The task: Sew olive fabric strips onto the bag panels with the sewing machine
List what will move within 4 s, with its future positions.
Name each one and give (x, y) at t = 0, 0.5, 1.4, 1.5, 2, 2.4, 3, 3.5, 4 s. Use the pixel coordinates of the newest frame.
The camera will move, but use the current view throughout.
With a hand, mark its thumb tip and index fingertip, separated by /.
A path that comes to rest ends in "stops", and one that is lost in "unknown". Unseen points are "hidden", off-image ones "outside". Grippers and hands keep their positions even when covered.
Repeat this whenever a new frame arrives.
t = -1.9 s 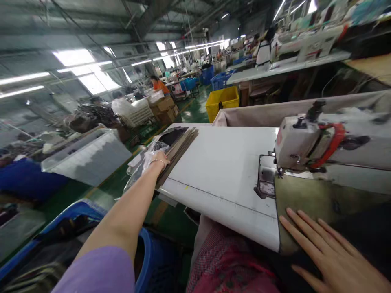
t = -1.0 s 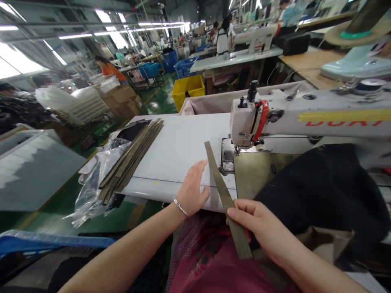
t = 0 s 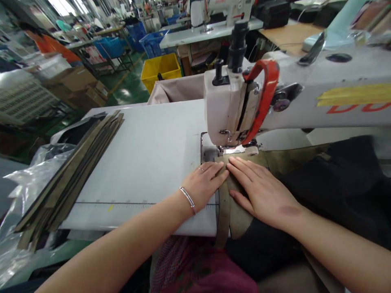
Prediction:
olive fabric strip: (224, 199) (224, 198) (228, 199) (228, 199) (227, 200) (226, 222) (225, 224) (228, 233) hidden
olive and black bag panel: (299, 199) (293, 200) (297, 197) (298, 196) (299, 197) (302, 207) (305, 230) (320, 245) (315, 243)
left hand: (219, 184)/(228, 172) (219, 182)/(228, 170) (223, 182)/(231, 170) (222, 179)/(230, 168) (221, 179)/(229, 165) (216, 250)/(220, 247) (253, 262)/(246, 251) (264, 290)/(265, 259) unknown
right hand: (234, 190)/(229, 165) (234, 191)/(229, 165) (234, 188)/(230, 163) (235, 187)/(231, 163) (234, 186)/(231, 162) (272, 249)/(288, 258) (311, 256)/(287, 222) (356, 259)/(302, 230) outside/(250, 275)

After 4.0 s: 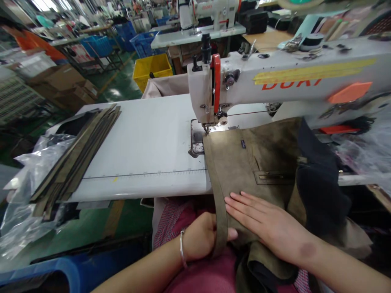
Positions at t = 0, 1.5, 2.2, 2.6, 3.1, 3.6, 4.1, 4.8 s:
olive fabric strip: hidden (216, 189) (215, 174) (214, 168) (208, 154) (204, 151) stops
olive and black bag panel: (272, 187) (270, 176) (261, 161) (259, 156) (255, 152) (257, 157) (252, 167) (241, 171)
right hand: (251, 222)/(227, 210) (252, 220)/(227, 209) (247, 189)/(221, 182) (242, 174)/(219, 170) (237, 163)/(218, 160) (233, 169)/(218, 163) (228, 174)/(218, 165) (229, 178)/(222, 178)

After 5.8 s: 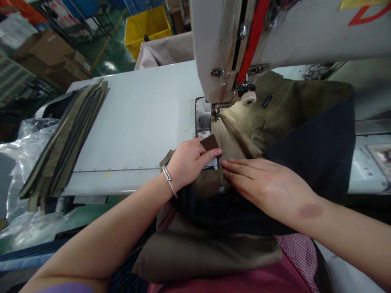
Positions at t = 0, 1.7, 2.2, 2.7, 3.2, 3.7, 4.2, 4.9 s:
olive fabric strip: (215, 134) (218, 132) (215, 130) (215, 130) (214, 128) (212, 126) (220, 115) (215, 122)
olive and black bag panel: (263, 167) (262, 150) (264, 144) (241, 157) (241, 155) (243, 153) stops
left hand: (223, 152)/(210, 164) (214, 139)/(222, 138) (246, 195)/(250, 175) (162, 163)/(175, 160) (206, 141)/(204, 142) (194, 139)/(200, 136) (215, 133)/(215, 131) (206, 131)/(207, 134)
right hand: (236, 184)/(224, 174) (233, 149)/(228, 149) unknown

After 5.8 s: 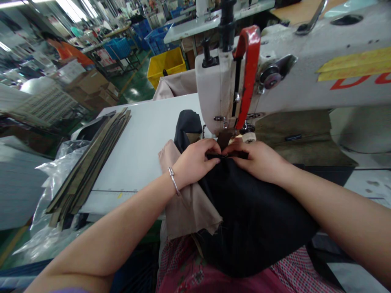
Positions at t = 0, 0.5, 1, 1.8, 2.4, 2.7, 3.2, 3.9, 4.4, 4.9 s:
olive fabric strip: (224, 141) (224, 140) (224, 141) (223, 144) (222, 146) (223, 146) (221, 147) (222, 158) (222, 158) (220, 151)
olive and black bag panel: (250, 179) (250, 178) (250, 179) (249, 179) (249, 180) (248, 180) (248, 181) (248, 184) (243, 179) (242, 181)
left hand: (216, 159)/(221, 156) (217, 155)/(223, 155) (219, 156)/(223, 156) (216, 156)/(221, 155) (218, 157)/(222, 157) (221, 162)/(221, 157) (218, 160)/(222, 159) (211, 168)/(213, 157) (212, 146)/(218, 141) (222, 154)/(215, 162)
right hand: (234, 158)/(224, 156) (235, 155)/(224, 156) (228, 156)/(225, 155) (229, 155)/(225, 153) (229, 157)/(225, 156) (230, 157)/(226, 156) (229, 162)/(224, 156) (235, 167)/(236, 173) (240, 175)/(230, 176) (241, 183)/(226, 174)

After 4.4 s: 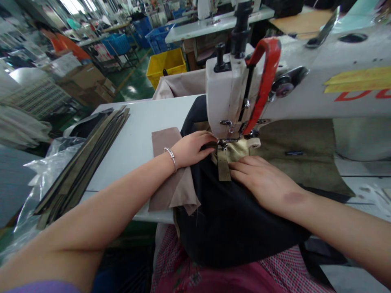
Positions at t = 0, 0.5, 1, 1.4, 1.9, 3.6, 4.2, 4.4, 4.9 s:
olive fabric strip: (223, 160) (222, 154) (220, 150) (223, 156) (224, 159) (225, 156) (225, 156) (224, 159) (223, 149)
left hand: (213, 149)/(220, 144) (224, 157)/(216, 165) (223, 152)/(215, 165) (225, 165)/(221, 167) (219, 169)/(226, 168) (216, 142)/(219, 134) (216, 151)/(219, 145) (220, 168)/(228, 159) (225, 153)/(214, 163)
right hand: (241, 178)/(231, 179) (242, 186)/(227, 177) (241, 189)/(227, 177) (241, 189)/(227, 178) (241, 188)/(228, 178) (238, 179)/(232, 174) (238, 179)/(230, 174) (239, 181)/(229, 174) (241, 180)/(228, 172)

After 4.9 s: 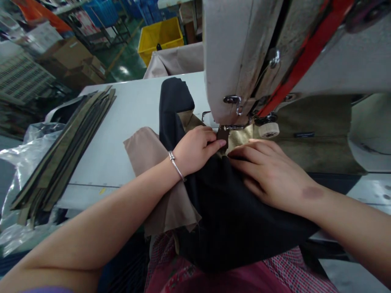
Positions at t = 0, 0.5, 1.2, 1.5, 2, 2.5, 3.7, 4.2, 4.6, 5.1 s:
olive fabric strip: (223, 138) (224, 139) (226, 148) (225, 142) (224, 140) (225, 148) (225, 145) (226, 145) (224, 140) (220, 138)
left hand: (226, 142)/(212, 154) (227, 146)/(217, 156) (222, 156)/(225, 156) (226, 147)/(217, 155) (225, 142)/(213, 155) (220, 156)/(226, 155) (218, 150)/(225, 149) (218, 150)/(225, 150) (212, 149)/(221, 143) (207, 141)/(213, 143)
right hand: (243, 174)/(228, 164) (243, 175)/(230, 166) (243, 168)/(229, 154) (245, 170)/(232, 158) (243, 172)/(229, 159) (243, 168)/(230, 154) (244, 161)/(227, 147) (244, 161)/(228, 148) (231, 151)/(228, 147) (232, 152)/(227, 144)

